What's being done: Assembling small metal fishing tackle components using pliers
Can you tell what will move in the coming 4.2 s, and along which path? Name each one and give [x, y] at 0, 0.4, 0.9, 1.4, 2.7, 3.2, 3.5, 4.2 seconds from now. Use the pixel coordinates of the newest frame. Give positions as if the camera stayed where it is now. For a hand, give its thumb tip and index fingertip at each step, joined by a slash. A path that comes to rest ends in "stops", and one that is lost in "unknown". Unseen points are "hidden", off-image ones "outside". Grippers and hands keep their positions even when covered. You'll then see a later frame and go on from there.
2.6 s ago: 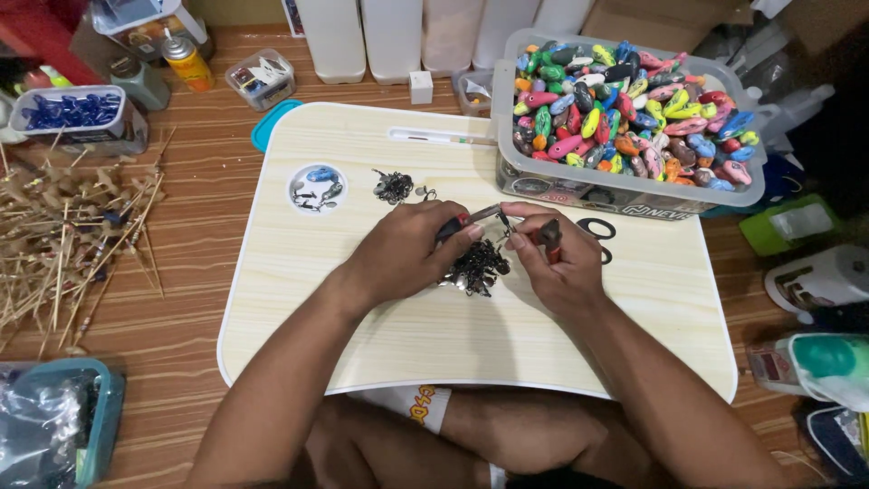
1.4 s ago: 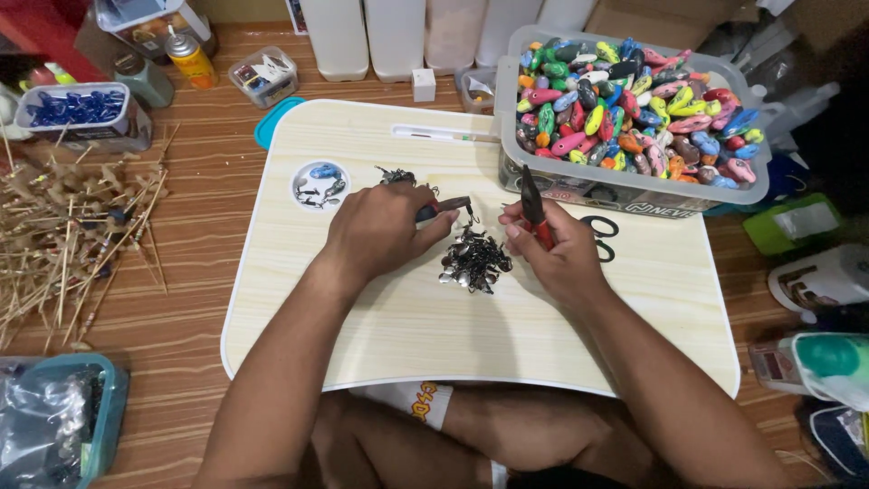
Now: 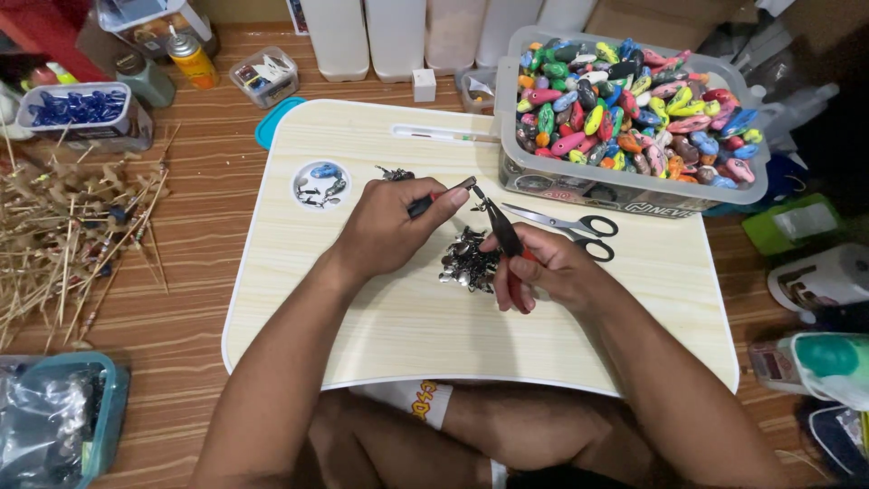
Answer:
pliers with red and dark blue handles: [434, 198] [437, 208] [441, 212] [420, 197] [436, 223] [435, 222] [436, 223] [431, 211]
red-handled needle-nose pliers: [511, 244] [509, 247] [513, 252] [536, 236] [524, 243] [529, 243] [525, 244] [529, 237]
black fishing hook with swivel and blade: [481, 198] [482, 207] [484, 219] [465, 202] [469, 233] [468, 232] [469, 233] [464, 221]
left hand: [464, 194]/[447, 219] [463, 202]/[455, 228] [468, 211]/[455, 236] [443, 200]/[420, 202] [453, 236]/[428, 224] [451, 234]/[425, 224] [454, 235]/[426, 224] [453, 220]/[425, 221]
right hand: [515, 260]/[488, 247] [513, 265]/[489, 256] [509, 267]/[500, 284] [523, 273]/[512, 252] [540, 259]/[526, 246] [543, 255]/[528, 242] [541, 259]/[530, 251] [541, 250]/[527, 235]

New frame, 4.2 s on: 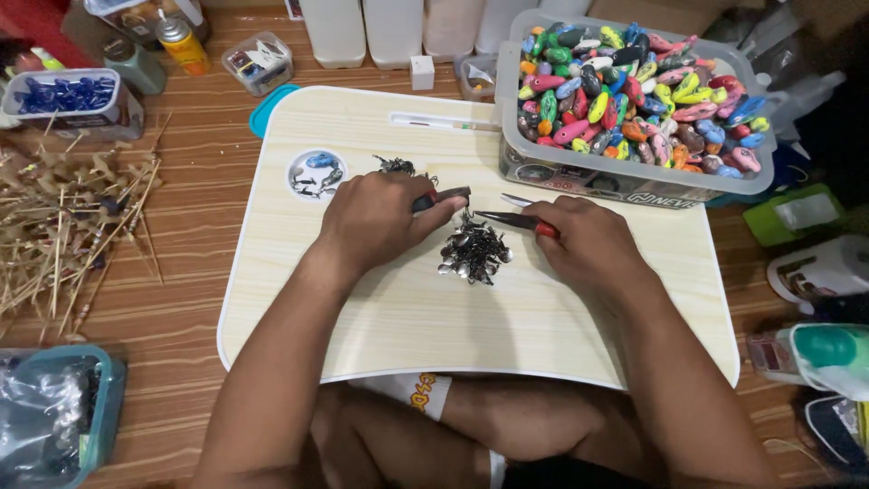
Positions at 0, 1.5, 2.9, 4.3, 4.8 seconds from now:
pliers with red and dark blue handles: [433, 198] [464, 196] [453, 189] [428, 172] [404, 157]
red-handled needle-nose pliers: [532, 224] [541, 244] [505, 249] [548, 208] [554, 199]
black fishing hook with swivel and blade: [467, 208] [501, 226] [488, 214] [462, 202] [429, 184]
left hand: [455, 207]/[427, 208] [494, 210]/[489, 211] [478, 191]/[480, 198] [456, 188]/[450, 192] [405, 169]/[407, 168]
right hand: [545, 238]/[530, 223] [507, 231]/[510, 227] [508, 267]/[487, 278] [528, 238]/[517, 214] [532, 211]/[523, 190]

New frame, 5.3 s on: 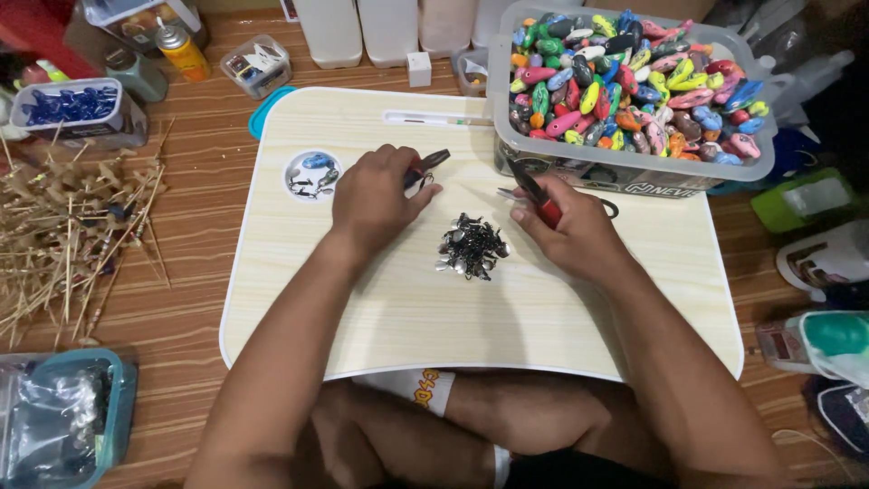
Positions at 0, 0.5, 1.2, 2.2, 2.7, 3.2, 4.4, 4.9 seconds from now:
pliers with red and dark blue handles: [417, 168] [447, 179] [453, 193] [413, 162] [447, 218] [442, 193] [471, 224] [468, 223]
red-handled needle-nose pliers: [540, 201] [550, 195] [535, 228] [552, 207] [542, 219] [544, 219] [542, 222] [545, 208]
black fishing hook with swivel and blade: [425, 178] [449, 191] [489, 212] hidden hidden hidden hidden hidden
black fishing hook with swivel and blade: hidden hidden hidden hidden hidden [465, 210] [508, 223] [506, 216]
left hand: [430, 191]/[415, 167] [447, 190]/[444, 177] [483, 203]/[482, 193] [425, 174]/[423, 156] [445, 236]/[452, 225] [459, 205]/[465, 200] [481, 225]/[484, 204] [481, 219]/[481, 200]
right hand: [517, 218]/[519, 196] [514, 216]/[514, 195] [494, 226]/[495, 223] [517, 212]/[521, 198] [516, 222]/[515, 212] [512, 225]/[510, 213] [493, 232]/[498, 210] [505, 233]/[503, 217]

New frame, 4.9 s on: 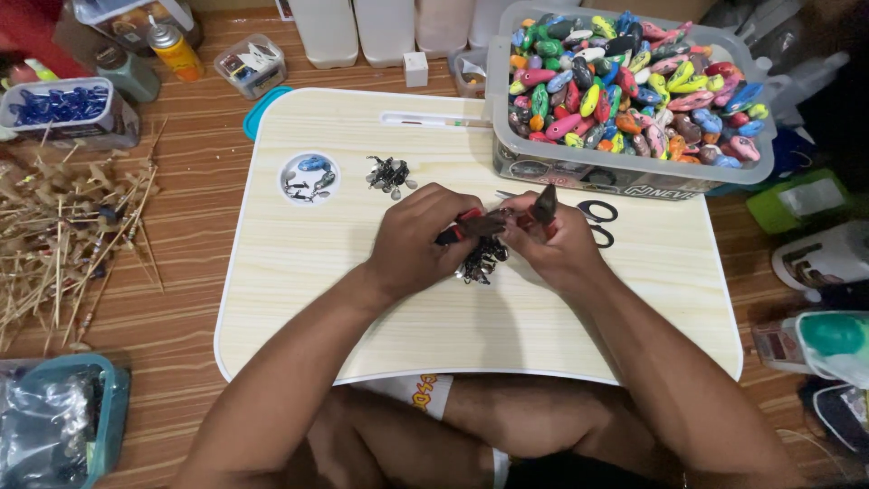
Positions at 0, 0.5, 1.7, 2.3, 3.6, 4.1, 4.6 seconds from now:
pliers with red and dark blue handles: [467, 227] [471, 229] [462, 222] [467, 235] [459, 223] [460, 223] [440, 196]
red-handled needle-nose pliers: [545, 212] [557, 216] [555, 213] [554, 209] [551, 241] [545, 239] [539, 235]
black fishing hook with swivel and blade: [505, 220] [504, 219] [505, 214] [500, 215] [500, 213] [496, 213] [488, 211]
left hand: [480, 223]/[481, 204] [480, 223]/[482, 205] [477, 221]/[479, 204] [479, 221]/[479, 210] [479, 222]/[472, 208] [478, 221]/[469, 211] [471, 216]/[463, 205]

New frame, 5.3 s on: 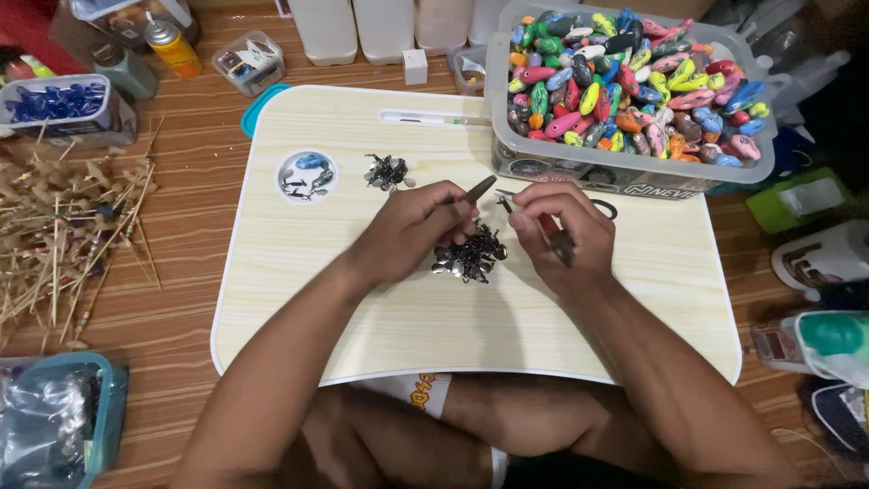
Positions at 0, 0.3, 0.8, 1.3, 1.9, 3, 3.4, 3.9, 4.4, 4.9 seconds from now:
pliers with red and dark blue handles: [462, 204] [470, 211] [464, 214] [422, 185] [411, 176] [429, 206] [432, 205] [419, 179] [428, 176] [446, 187]
red-handled needle-nose pliers: [555, 236] [561, 241] [556, 241] [541, 201] [521, 209] [528, 228] [527, 223] [541, 205] [503, 238] [512, 232]
black fishing hook with swivel and blade: [505, 204] [511, 203] [506, 207] [467, 183] [457, 178] [470, 214] [469, 212] [462, 180] [470, 170] [487, 185]
left hand: [464, 207]/[475, 221] [472, 221]/[483, 226] [472, 226]/[465, 232] [441, 191]/[419, 195] [429, 183]/[407, 184] [443, 213]/[423, 212] [447, 209]/[424, 215] [440, 176]/[419, 190] [447, 170]/[432, 193] [466, 183]/[446, 207]
right hand: [514, 207]/[519, 213] [513, 210]/[522, 218] [507, 211]/[513, 218] [507, 210]/[508, 197] [522, 235]/[505, 173] [537, 242]/[512, 220] [529, 231]/[511, 213] [528, 228]/[523, 160] [508, 260]/[489, 195] [516, 243]/[502, 185]

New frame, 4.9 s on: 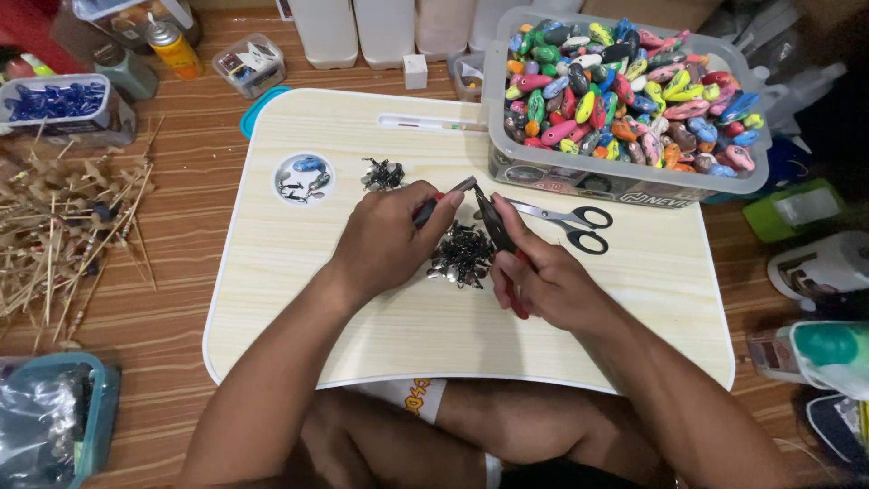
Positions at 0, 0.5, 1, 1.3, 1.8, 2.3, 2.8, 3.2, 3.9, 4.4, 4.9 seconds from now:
pliers with red and dark blue handles: [437, 200] [437, 204] [428, 195] [416, 195] [433, 219] [437, 225] [422, 204] stops
red-handled needle-nose pliers: [504, 244] [501, 246] [492, 248] [529, 241] [543, 234] [530, 247] [549, 231] [520, 256] [511, 259] stops
black fishing hook with swivel and blade: [478, 197] [480, 200] [471, 194] [460, 199] [472, 225] [477, 234] [464, 208] stops
left hand: [457, 196]/[437, 219] [462, 203]/[439, 215] [450, 193]/[429, 208] [437, 193]/[412, 202] [454, 219]/[428, 228] [458, 232]/[433, 239] [443, 203]/[420, 219] [439, 199]/[417, 209] [446, 201]/[424, 208] stops
right hand: [508, 256]/[494, 197] [509, 254]/[496, 198] [493, 267]/[485, 195] [519, 264]/[503, 236] [553, 252]/[529, 225] [539, 256]/[518, 242] [540, 256]/[525, 208] [526, 276]/[501, 210] [523, 275]/[492, 218] [522, 269]/[488, 219] [524, 267]/[491, 217]

